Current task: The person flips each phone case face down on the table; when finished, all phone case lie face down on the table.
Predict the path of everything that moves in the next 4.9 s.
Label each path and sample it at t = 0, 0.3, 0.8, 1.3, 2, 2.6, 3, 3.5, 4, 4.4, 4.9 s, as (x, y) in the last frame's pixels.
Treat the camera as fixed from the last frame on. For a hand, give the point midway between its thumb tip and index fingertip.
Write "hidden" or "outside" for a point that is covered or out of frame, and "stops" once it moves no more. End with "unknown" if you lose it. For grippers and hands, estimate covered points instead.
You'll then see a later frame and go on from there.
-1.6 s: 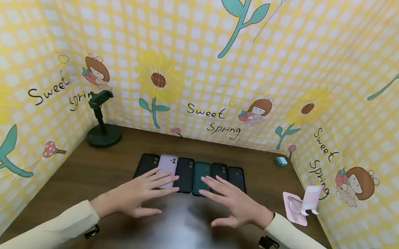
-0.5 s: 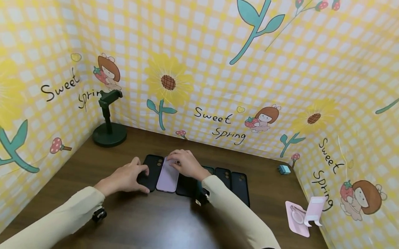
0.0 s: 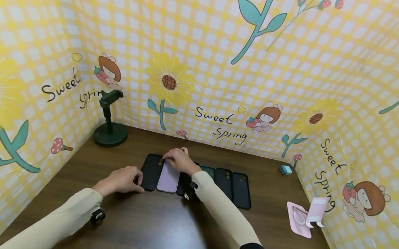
left hand: (136, 187) (137, 187) (143, 184) (148, 174) (143, 172) (141, 174) (139, 176) (142, 177) (154, 184) (156, 188) (157, 188)
right hand: (158, 158) (159, 157) (158, 151) (156, 151) (156, 156) (155, 158) (155, 159) (163, 156) (175, 159) stops

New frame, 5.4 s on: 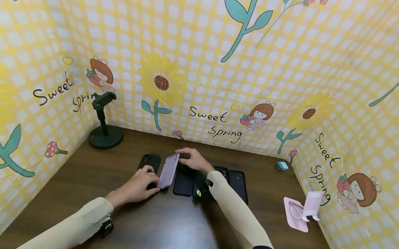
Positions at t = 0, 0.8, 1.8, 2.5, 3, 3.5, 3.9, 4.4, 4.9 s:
left hand: (153, 189) (163, 179) (160, 177) (157, 177) (157, 180) (157, 179) (165, 181) (173, 194) (173, 193)
right hand: (171, 155) (167, 154) (164, 158) (167, 159) (167, 160) (167, 161) (175, 160) (188, 163) (187, 163)

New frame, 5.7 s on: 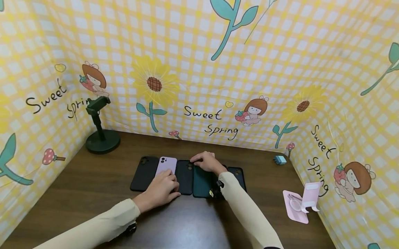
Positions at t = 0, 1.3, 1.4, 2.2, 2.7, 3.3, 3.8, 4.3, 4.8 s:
left hand: (172, 192) (176, 192) (176, 191) (182, 183) (177, 180) (173, 177) (173, 180) (173, 183) (173, 184)
right hand: (185, 162) (184, 157) (184, 157) (184, 156) (179, 155) (181, 160) stops

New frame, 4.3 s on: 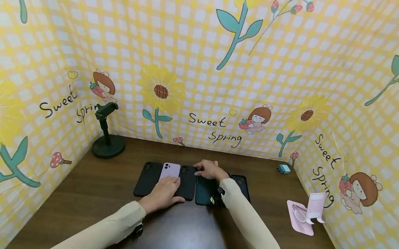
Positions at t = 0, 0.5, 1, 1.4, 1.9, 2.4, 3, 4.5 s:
dark teal phone case: (204, 188) (204, 188) (204, 188) (204, 188) (204, 188) (205, 184) (205, 182) (201, 179)
left hand: (177, 188) (176, 189) (176, 189) (180, 191) (197, 205) (196, 198) (197, 197) (196, 187)
right hand: (187, 169) (185, 168) (185, 166) (195, 168) (205, 171) (204, 169) (203, 163) (196, 167)

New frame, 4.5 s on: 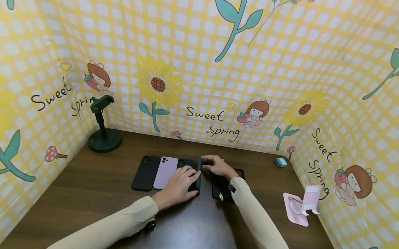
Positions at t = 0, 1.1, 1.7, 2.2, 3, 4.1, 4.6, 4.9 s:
left hand: (194, 181) (193, 184) (193, 185) (195, 186) (211, 199) (212, 198) (214, 195) (216, 196)
right hand: (194, 162) (199, 164) (199, 164) (203, 164) (218, 167) (219, 164) (220, 159) (217, 159)

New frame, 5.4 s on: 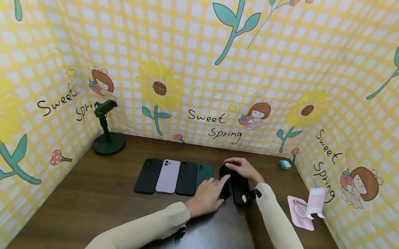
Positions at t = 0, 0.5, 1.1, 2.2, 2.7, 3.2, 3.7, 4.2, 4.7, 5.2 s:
left hand: (220, 188) (220, 187) (213, 189) (215, 192) (216, 191) (230, 209) (228, 204) (229, 204) (233, 205) (237, 195)
right hand: (219, 162) (217, 161) (216, 169) (218, 169) (222, 168) (239, 174) (238, 174) (238, 171) (237, 168) (232, 167)

